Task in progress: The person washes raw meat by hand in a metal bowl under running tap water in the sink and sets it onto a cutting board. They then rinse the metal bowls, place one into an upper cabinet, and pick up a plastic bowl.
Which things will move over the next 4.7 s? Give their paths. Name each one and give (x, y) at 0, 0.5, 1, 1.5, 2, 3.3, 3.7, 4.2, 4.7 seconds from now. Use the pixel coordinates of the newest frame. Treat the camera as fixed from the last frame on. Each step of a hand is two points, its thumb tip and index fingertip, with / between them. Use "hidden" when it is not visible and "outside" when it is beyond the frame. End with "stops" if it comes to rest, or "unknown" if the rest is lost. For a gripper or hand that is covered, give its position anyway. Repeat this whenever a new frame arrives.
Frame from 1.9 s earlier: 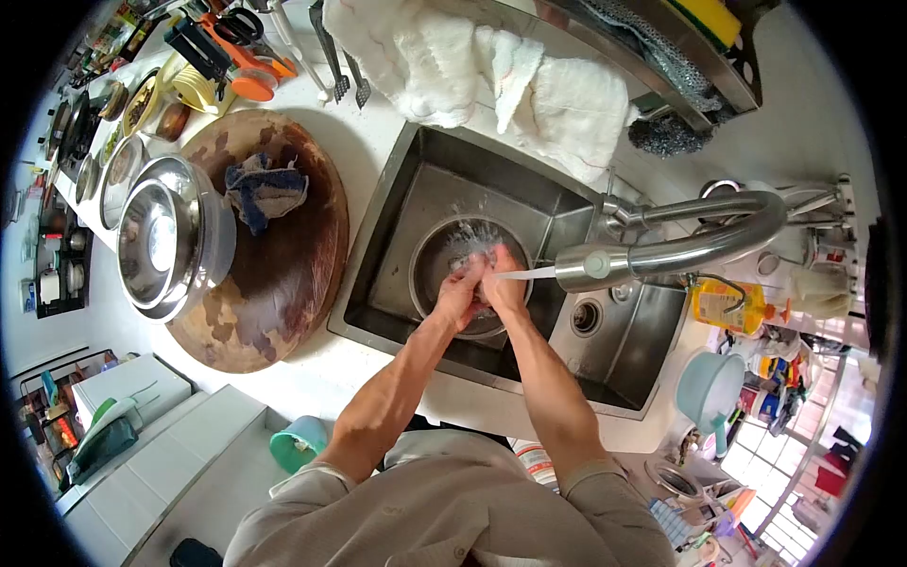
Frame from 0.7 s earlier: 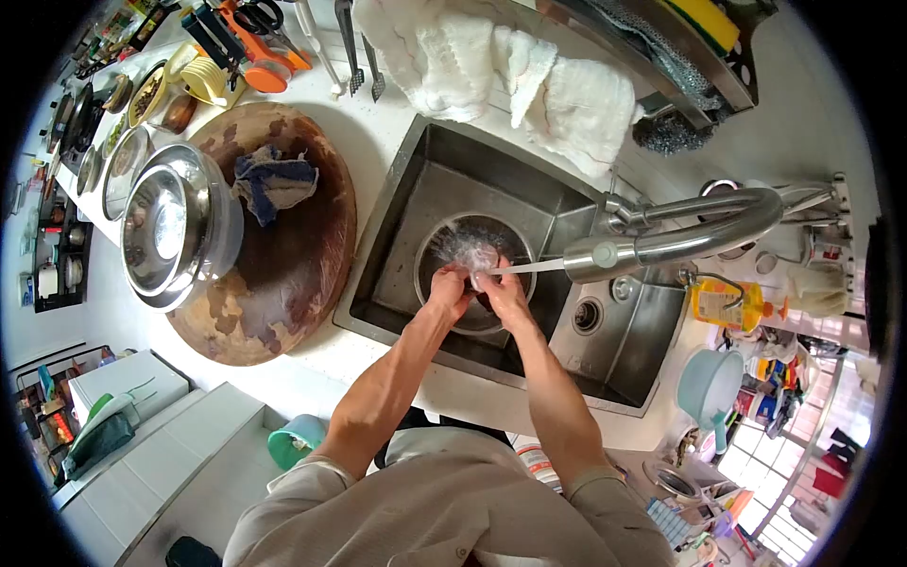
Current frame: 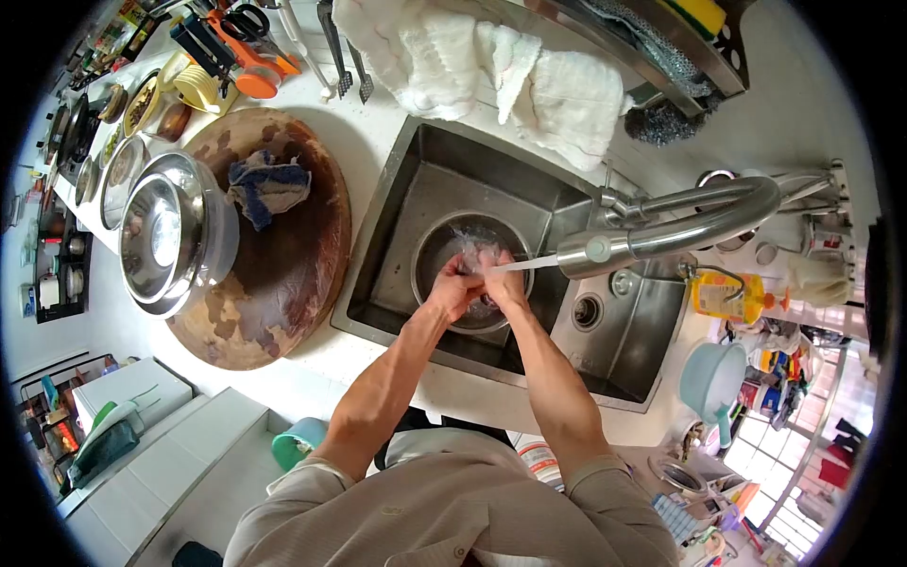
left hand: (479, 274)/(479, 257) (460, 251)/(470, 258) (477, 272)/(477, 256) (471, 269)/(473, 265) (453, 258)/(444, 252) (463, 268)/(463, 265) (474, 255)/(474, 262) (465, 251)/(464, 260) (459, 262)/(459, 257)
right hand: (476, 262)/(490, 253) (473, 255)/(482, 257) (480, 254)/(485, 249) (491, 252)/(495, 253) (486, 268)/(491, 249) (484, 252)/(494, 253) (478, 281)/(478, 262) (486, 258)/(488, 256) (479, 260)/(483, 260)

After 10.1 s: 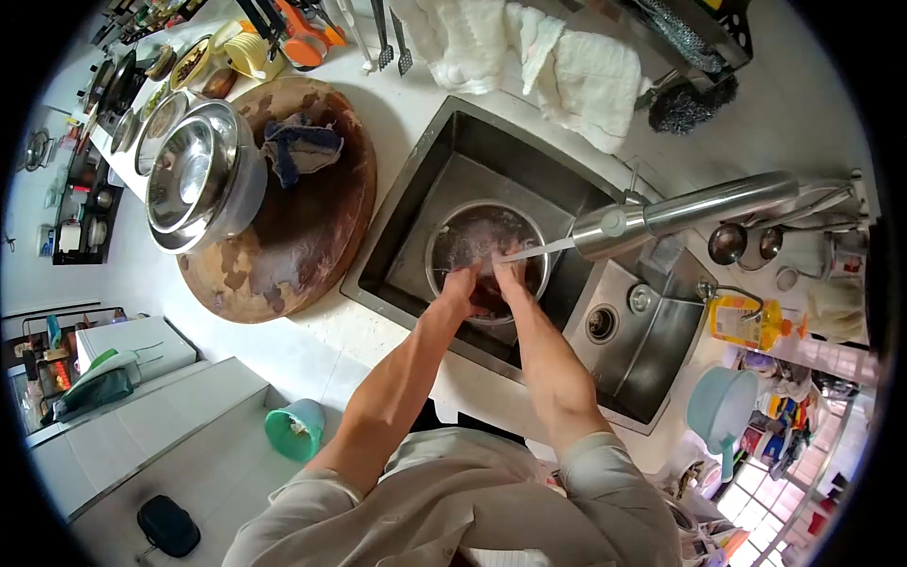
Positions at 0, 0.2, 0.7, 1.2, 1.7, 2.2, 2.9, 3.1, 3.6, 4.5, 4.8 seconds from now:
raw meat pieces: (485, 276) (474, 275) (478, 273) (480, 267) (479, 271) (482, 267) (473, 271) (481, 270) (476, 273) (424, 230) (410, 260)
left hand: (473, 262)/(483, 268) (470, 250)/(490, 254) (470, 248)/(477, 259) (468, 257)/(470, 254) (473, 240)/(484, 242) (473, 253)/(474, 257) (470, 245)/(475, 253) (462, 237)/(463, 249) (467, 238)/(478, 250) (415, 208)/(428, 197) (404, 238)/(410, 238)
right hand: (497, 248)/(505, 240) (478, 263)/(481, 254) (484, 253)/(491, 250) (485, 250)/(499, 251) (478, 252)/(479, 251) (476, 254)/(484, 249) (475, 260)/(479, 247) (494, 248)/(498, 243) (478, 268)/(484, 254) (506, 295)/(506, 292) (508, 295)/(509, 287)

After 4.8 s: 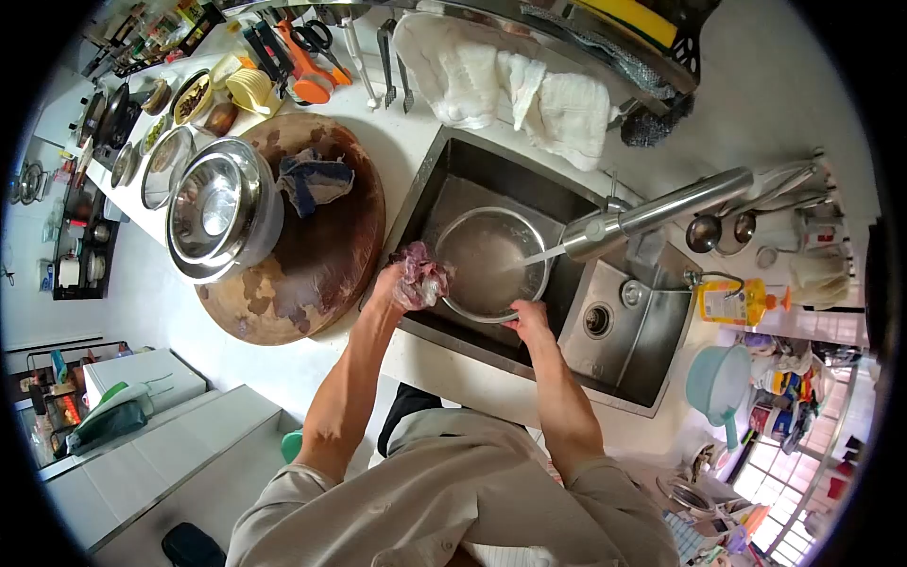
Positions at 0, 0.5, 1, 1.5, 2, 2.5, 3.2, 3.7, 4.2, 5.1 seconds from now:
raw meat pieces: (421, 276) (426, 290) (425, 293) (426, 290) (475, 264) (506, 263) (530, 237) (531, 238) (529, 250) (522, 268)
stainless steel bowl: (490, 264) (523, 236) (557, 222) (548, 232) (489, 257) (501, 261) (535, 236) (536, 247) (529, 256) (516, 270)
round metal drain cover: hidden hidden (475, 262) hidden hidden hidden hidden hidden hidden (459, 211)
left hand: (414, 257)/(419, 257) (422, 266)/(429, 271) (424, 267)/(431, 271) (420, 265)/(428, 269) (478, 246)/(480, 231) (439, 260)/(443, 261) (482, 272)/(482, 260) (496, 266)/(498, 255) (477, 256)/(478, 245) (453, 222)/(459, 212)
right hand: (510, 302)/(510, 295) (559, 276)/(572, 266) (578, 270)/(613, 243) (570, 276)/(600, 251) (508, 302)/(508, 293) (511, 306)/(512, 300) (545, 288)/(543, 288) (549, 297)/(545, 293) (544, 308)/(541, 306) (532, 316)/(532, 310)

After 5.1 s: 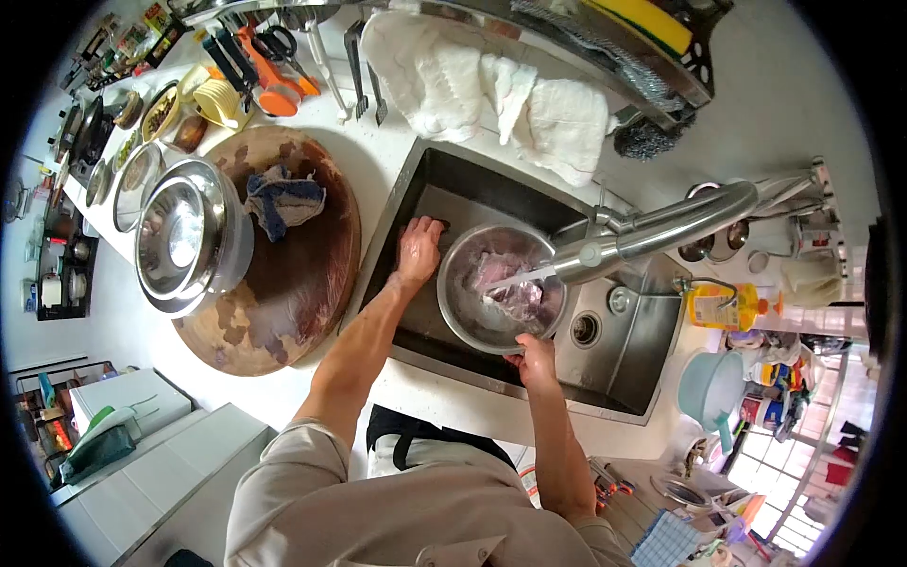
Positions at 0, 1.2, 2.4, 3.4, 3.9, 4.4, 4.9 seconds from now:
raw meat pieces: (507, 285) (485, 288) stops
stainless steel bowl: (502, 288) (481, 289) stops
round metal drain cover: (439, 227) (550, 179) stops
left hand: (433, 238)/(440, 227) (443, 223)/(442, 214) (437, 324)/(433, 322) (442, 330)/(438, 326) (444, 332)/(440, 327) (467, 309)/(460, 297) (484, 276)/(471, 261)
right hand: (520, 334)/(519, 327) (498, 328)/(499, 324) (494, 354)/(497, 352) (567, 248)/(591, 225) (555, 253)/(582, 230) stops

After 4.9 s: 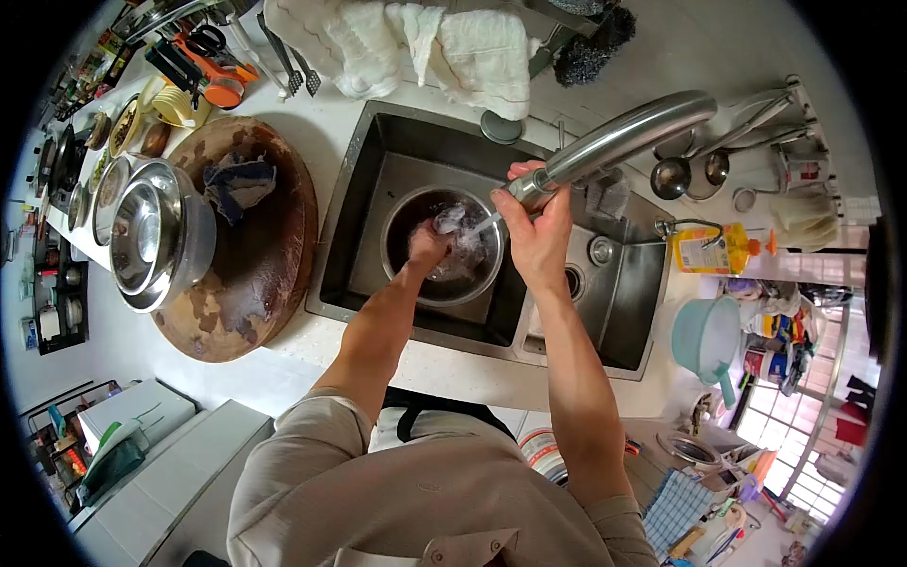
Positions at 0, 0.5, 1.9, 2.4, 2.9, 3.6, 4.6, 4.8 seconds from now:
left hand: (451, 236)/(438, 222) (439, 229)/(449, 231) (435, 244)/(443, 239) (438, 241)/(444, 238) (432, 235)/(440, 234) (440, 228)/(446, 213) (441, 239)/(439, 226) (426, 232)/(427, 222)
right hand: (500, 194)/(528, 169) (484, 194)/(512, 170) (481, 190)/(512, 168) (483, 190)/(511, 170) (487, 199)/(515, 178) (485, 199)/(513, 180) (482, 196)/(508, 175) (489, 198)/(517, 175)

